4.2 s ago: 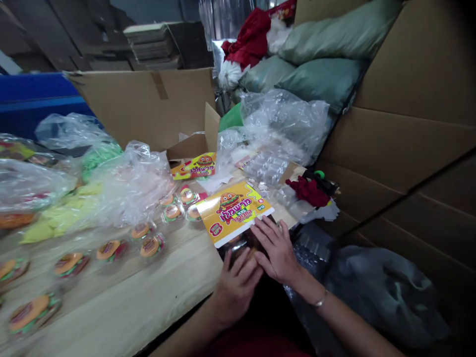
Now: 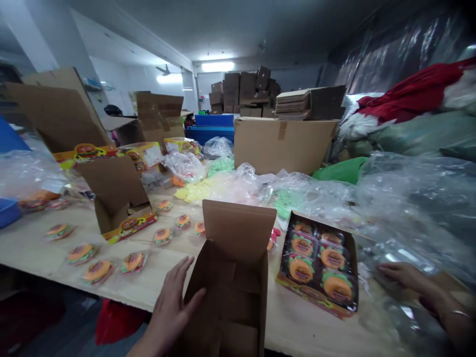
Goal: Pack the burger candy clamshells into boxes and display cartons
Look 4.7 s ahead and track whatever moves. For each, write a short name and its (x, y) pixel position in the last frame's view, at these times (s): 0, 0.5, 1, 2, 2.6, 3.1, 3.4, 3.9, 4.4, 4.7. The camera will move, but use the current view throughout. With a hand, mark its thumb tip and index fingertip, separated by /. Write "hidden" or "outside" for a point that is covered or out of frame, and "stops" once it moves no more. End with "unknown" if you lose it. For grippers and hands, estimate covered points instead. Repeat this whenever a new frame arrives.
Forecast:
yellow display carton with brown interior: (229, 293) (236, 299) (235, 282) (235, 282) (227, 270) stops
clear plastic tray: hidden hidden hidden (251, 282) (229, 295) (225, 294) (225, 298) (225, 302) (228, 298) (228, 296)
left hand: (202, 289)/(200, 265) (201, 289)/(206, 275) (225, 294)/(228, 245) (196, 285)/(195, 264) (242, 325)/(241, 266) (239, 319)/(238, 266) (242, 315)/(253, 284) (242, 309)/(250, 280) (241, 305)/(248, 283) (238, 325)/(248, 288)

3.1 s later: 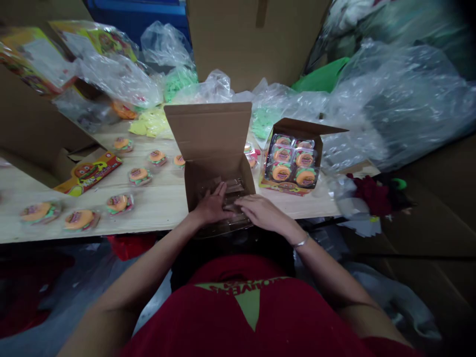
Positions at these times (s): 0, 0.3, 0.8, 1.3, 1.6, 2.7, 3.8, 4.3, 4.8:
clear plastic tray: (223, 203) (224, 206) (225, 208) (227, 205) (225, 205) (204, 210) (209, 216) stops
burger candy clamshell: (118, 203) (118, 203) (118, 203) (118, 203) (118, 203) (110, 207) (128, 209) (129, 213) hidden
burger candy clamshell: (138, 176) (138, 176) (138, 176) (138, 176) (138, 176) (138, 176) (138, 176) (101, 193) (211, 182)
left hand: (235, 216)/(227, 185) (238, 213)/(243, 193) (236, 211)/(238, 192) (235, 209)/(237, 195) (234, 220)/(238, 198) (128, 202)/(108, 199) (141, 212)/(127, 204) (139, 214)/(128, 206) unknown
right hand: (244, 213)/(235, 208) (256, 215)/(246, 213) (257, 219)/(247, 209) (252, 220)/(246, 209) (239, 220)/(237, 207) (210, 202)/(214, 192) (163, 193)/(161, 193) (88, 201)/(86, 192) (194, 185)/(195, 170)

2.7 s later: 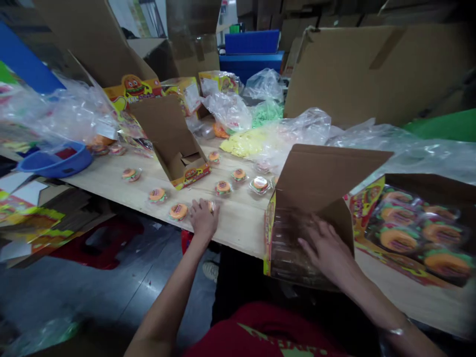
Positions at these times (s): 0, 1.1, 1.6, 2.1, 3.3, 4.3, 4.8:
yellow display carton with brown interior: (311, 228) (311, 228) (311, 228) (311, 228) (311, 228) (311, 228) (292, 230)
clear plastic tray: (301, 248) (308, 258) stops
burger candy clamshell: (208, 207) (214, 211) (215, 215) hidden (288, 219) (257, 209) (257, 209)
burger candy clamshell: (223, 187) (223, 187) (201, 191) (302, 215) (313, 224) (297, 219) (293, 220)
burger candy clamshell: (178, 211) (178, 211) (178, 211) (178, 211) (178, 211) (235, 226) (265, 234)
left hand: (217, 206)/(204, 198) (221, 217)/(212, 206) (220, 219)/(212, 208) unknown
right hand: (298, 237)/(298, 225) (254, 210)/(250, 209) (202, 199)/(200, 191) (308, 220)/(303, 202) (330, 224)/(321, 219) (310, 216)/(304, 213) (304, 219)/(298, 217)

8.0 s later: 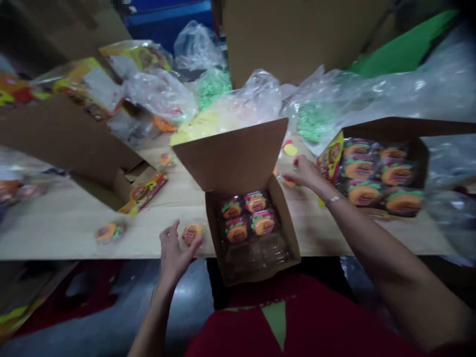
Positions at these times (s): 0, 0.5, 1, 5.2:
yellow display carton with brown interior: (247, 218) (247, 218) (247, 218) (236, 221)
burger candy clamshell: (192, 235) (196, 243) (244, 255) hidden
burger candy clamshell: (290, 179) (306, 223) (268, 242) (263, 246)
left hand: (195, 234)/(177, 221) (199, 246)/(187, 230) (242, 258)/(241, 245) (214, 217)/(199, 195)
right hand: (282, 173)/(293, 167) (311, 229)/(301, 214) (275, 248)/(267, 236) unknown

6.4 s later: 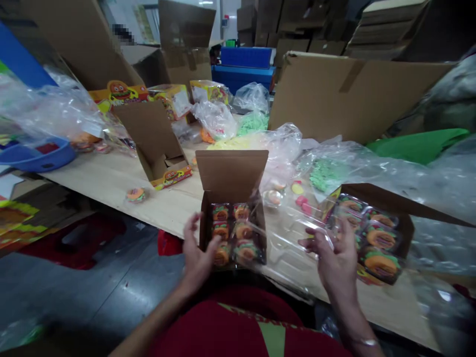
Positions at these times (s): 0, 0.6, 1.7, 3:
yellow display carton with brown interior: (232, 220) (232, 214) (235, 211) (238, 217)
clear plastic tray: (286, 243) (233, 228) (236, 225) (239, 232)
left hand: (219, 232)/(203, 215) (225, 234)/(206, 204) (239, 247)/(240, 251) (231, 271)/(239, 257)
right hand: (306, 235)/(327, 217) (251, 212)/(259, 196) (257, 254)/(253, 226) (265, 262)/(261, 234)

